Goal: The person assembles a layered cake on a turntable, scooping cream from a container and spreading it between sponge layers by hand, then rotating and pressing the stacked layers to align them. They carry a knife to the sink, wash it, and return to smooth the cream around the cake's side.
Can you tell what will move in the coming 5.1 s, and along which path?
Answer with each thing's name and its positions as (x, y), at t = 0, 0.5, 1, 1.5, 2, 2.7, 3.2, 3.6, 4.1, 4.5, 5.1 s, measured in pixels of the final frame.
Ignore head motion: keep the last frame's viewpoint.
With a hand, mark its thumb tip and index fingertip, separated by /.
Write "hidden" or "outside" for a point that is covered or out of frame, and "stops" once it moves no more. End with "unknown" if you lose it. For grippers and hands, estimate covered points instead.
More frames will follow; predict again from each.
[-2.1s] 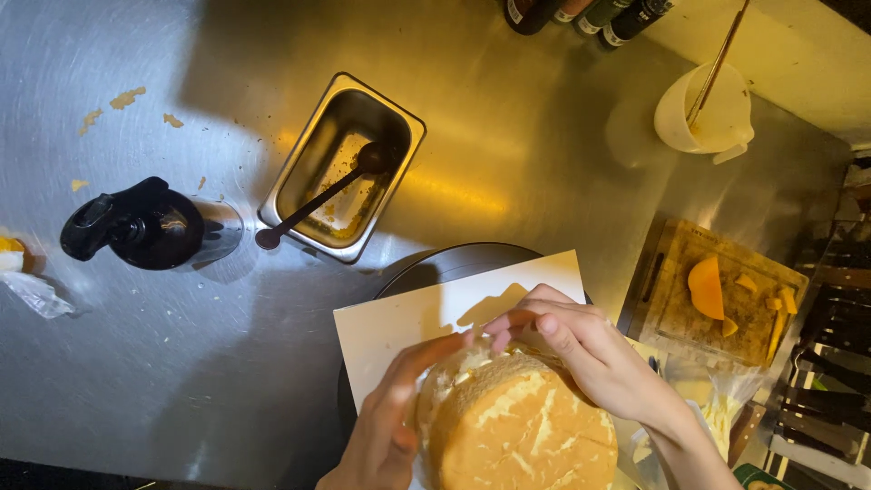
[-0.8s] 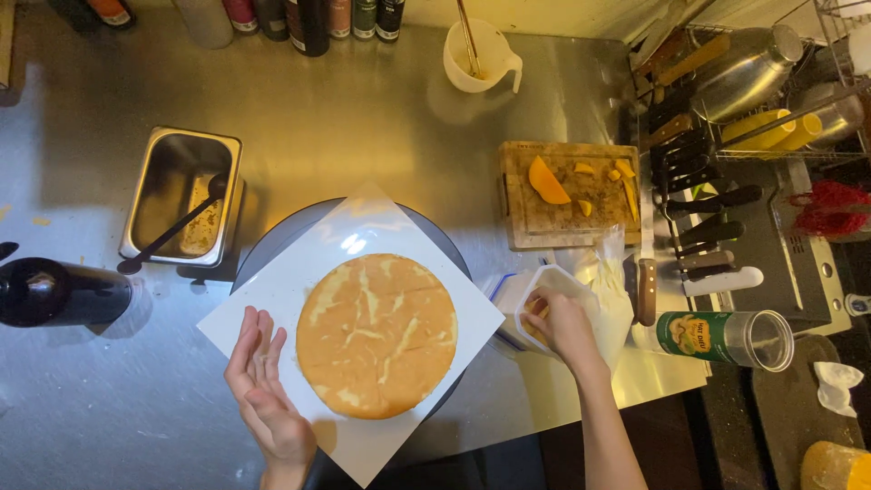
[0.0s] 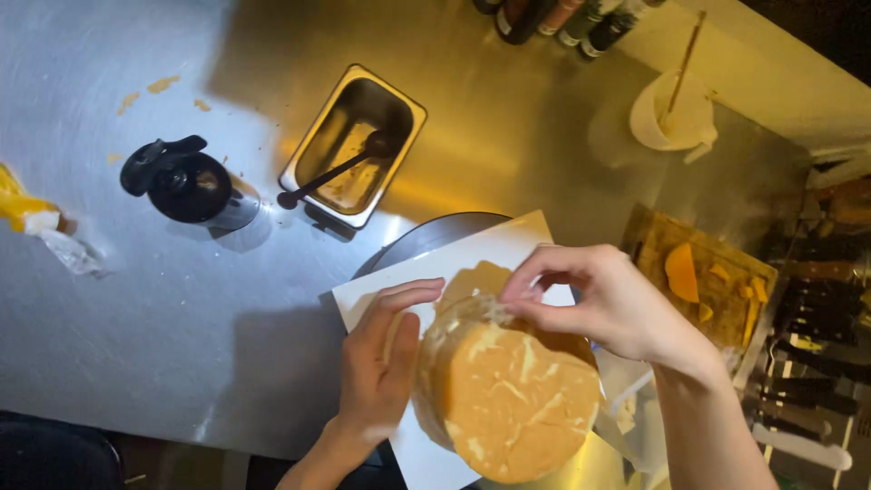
layered sponge cake: (514, 395) (494, 365) (494, 362) (498, 371) (489, 361) (482, 352) (471, 339) (498, 358) (486, 370) stops
white square cake board: (470, 361) (470, 361) (470, 361) (456, 352) (455, 347) (468, 338) (445, 321) (445, 344) stops
round cake turntable: (465, 333) (465, 333) (465, 333) (448, 333) (458, 327) (482, 319) (457, 296) (447, 325) stops
pinch of sponge scraps: (493, 310) (435, 301) hidden hidden hidden hidden hidden hidden hidden hidden hidden
piece of sponge scrap: hidden hidden hidden hidden hidden hidden (620, 367) (633, 322) (450, 302) (472, 295) (491, 297)
left hand: (412, 315)/(429, 294) (409, 330)/(422, 299) (402, 360)/(428, 310) (417, 383)/(444, 297) (427, 400)/(422, 272) (390, 377)/(390, 269) (379, 373)/(383, 287) (378, 309)/(408, 259) (429, 333)/(422, 306) (424, 337)/(432, 324) (417, 334)/(462, 308)
right hand: (519, 311)/(509, 301) (442, 301)/(433, 289) (444, 270)/(445, 299) (754, 319)/(639, 309) (613, 384)/(619, 372) (607, 366)/(616, 349) (627, 356)/(630, 354) (652, 333)/(641, 316) (448, 317)/(439, 302) (476, 310)/(463, 298) (487, 309)/(476, 307)

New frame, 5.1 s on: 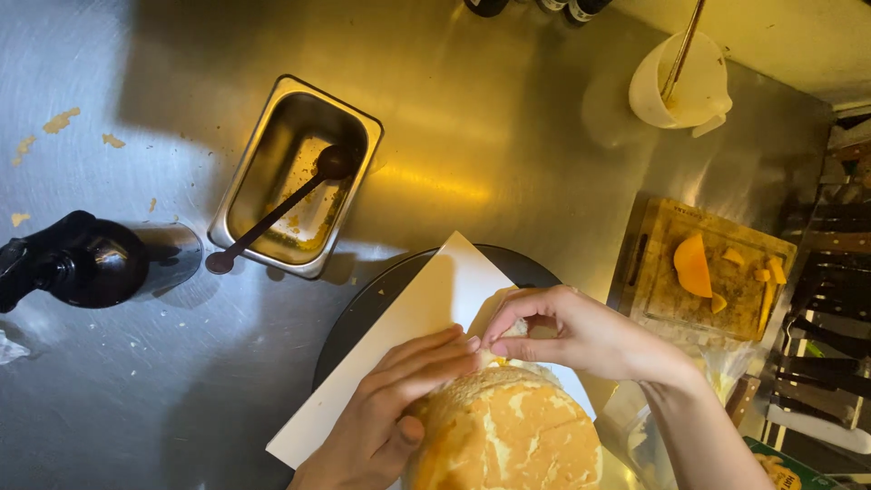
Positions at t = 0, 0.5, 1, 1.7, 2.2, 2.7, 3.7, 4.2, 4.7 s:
layered sponge cake: (504, 436) (502, 429) (506, 436) (507, 445) (571, 483) outside outside outside outside
white square cake board: (442, 415) (442, 415) (442, 415) (442, 415) (524, 446) (519, 457) (461, 442) (499, 457) (499, 457)
round cake turntable: (449, 378) (449, 378) (449, 378) (449, 378) (516, 398) (511, 399) (477, 395) (491, 405) (491, 405)
piece of sponge scrap: (501, 343) (515, 346) (522, 359) hidden hidden hidden hidden hidden hidden
left hand: (418, 425)/(469, 355) (394, 440)/(466, 368) (407, 438)/(495, 361) (380, 442)/(449, 307) outside/(466, 351) outside/(429, 373) (344, 460)/(350, 343) (383, 484)/(359, 394) (333, 460)/(318, 358)
right hand: (499, 352)/(486, 349) (512, 355)/(498, 351) (522, 349)/(515, 340) (691, 409)/(695, 405) (707, 425)/(601, 319) (694, 482)/(622, 337) (637, 438)/(544, 284) (695, 368)/(581, 237) (752, 310)/(621, 201)

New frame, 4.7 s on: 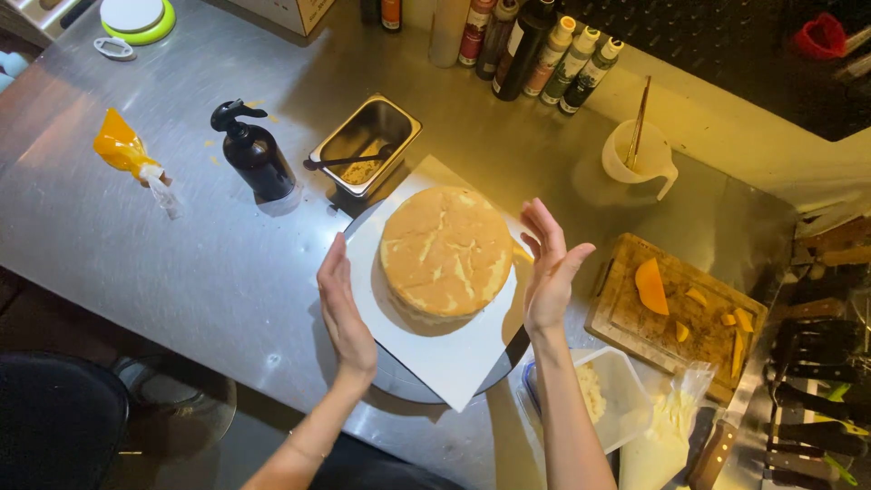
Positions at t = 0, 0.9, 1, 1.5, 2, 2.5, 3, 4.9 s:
layered sponge cake: (445, 256) (493, 287) (492, 297) (504, 327) (491, 309) (468, 279) (488, 271) hidden
white square cake board: (440, 282) (455, 307) (452, 314) (459, 324) (468, 319) (451, 292) (451, 292) hidden
round cake turntable: (435, 297) (438, 303) (436, 310) (442, 319) (444, 310) (427, 287) (427, 287) hidden
left hand: (329, 283)/(336, 239) (445, 357)/(388, 264) (444, 365)/(394, 266) (417, 314)/(414, 264) (407, 263)/(433, 232) (428, 203)/(451, 189) (471, 208)/(483, 190) unknown
right hand: (589, 244)/(533, 203) (453, 367)/(544, 306) (450, 360)/(550, 309) (531, 396)/(551, 356) (578, 376)/(588, 330) (574, 319)/(579, 286) (556, 280)/(557, 254) outside

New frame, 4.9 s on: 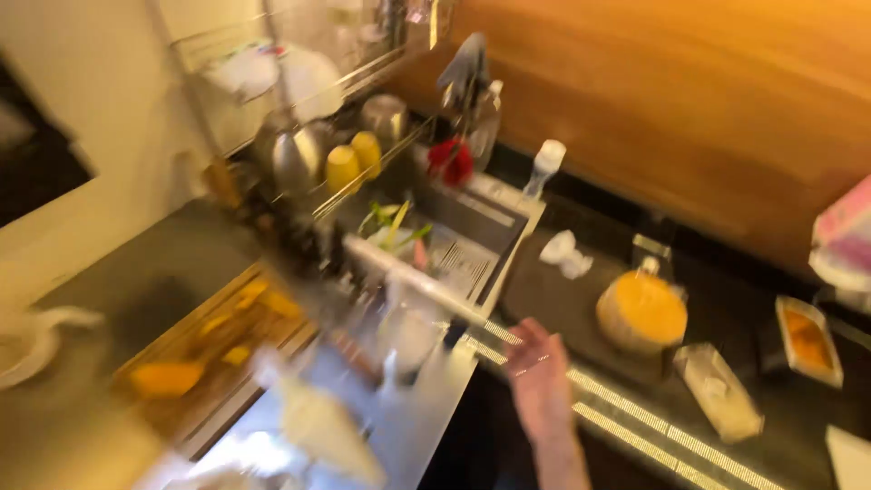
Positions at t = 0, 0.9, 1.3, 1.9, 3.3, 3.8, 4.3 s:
right hand: (558, 338)/(529, 325) (501, 280)/(483, 279) (434, 267)/(422, 268) (412, 267)/(406, 274) (410, 270)/(415, 272) (419, 273)/(413, 267) (456, 194)/(441, 195)

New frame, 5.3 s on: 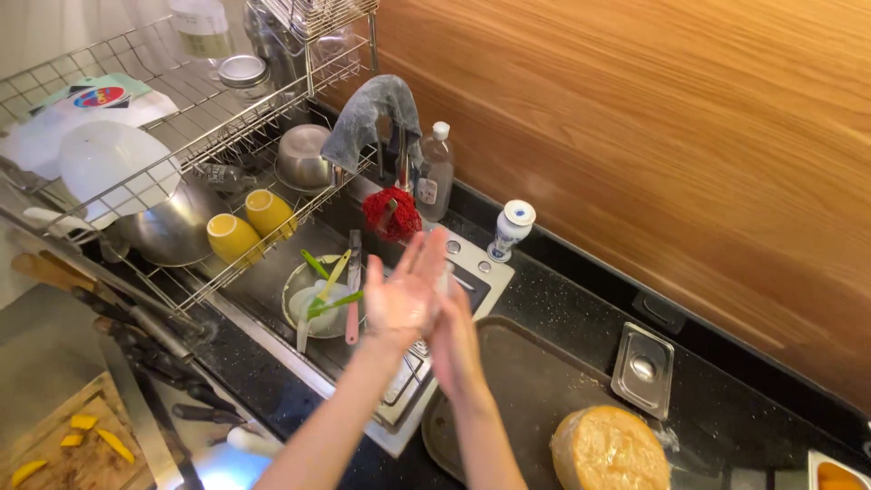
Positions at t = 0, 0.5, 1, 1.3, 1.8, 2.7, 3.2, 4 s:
crumpled white tissue: hidden hidden (551, 428) outside outside hidden hidden hidden
left hand: (370, 252)/(423, 235) (429, 325)/(441, 295) (474, 393)/(468, 375) (435, 381)/(432, 359) outside outside unknown
right hand: (457, 297)/(445, 282) (452, 291)/(417, 313) (504, 406)/(508, 410) outside/(740, 478) outside outside unknown

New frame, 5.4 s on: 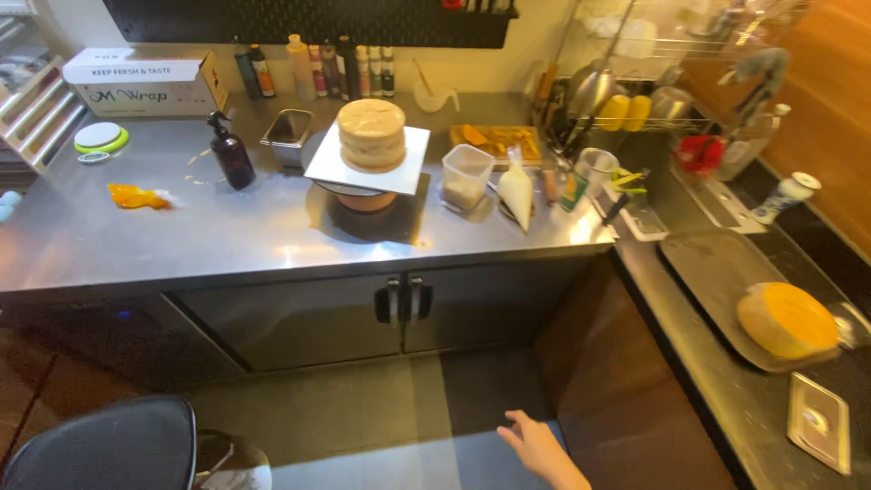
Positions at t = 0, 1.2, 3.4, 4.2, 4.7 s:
clear acetate sheet: hidden hidden outside outside (525, 298)
right hand: (503, 431)/(511, 414) (439, 240)/(453, 235) unknown

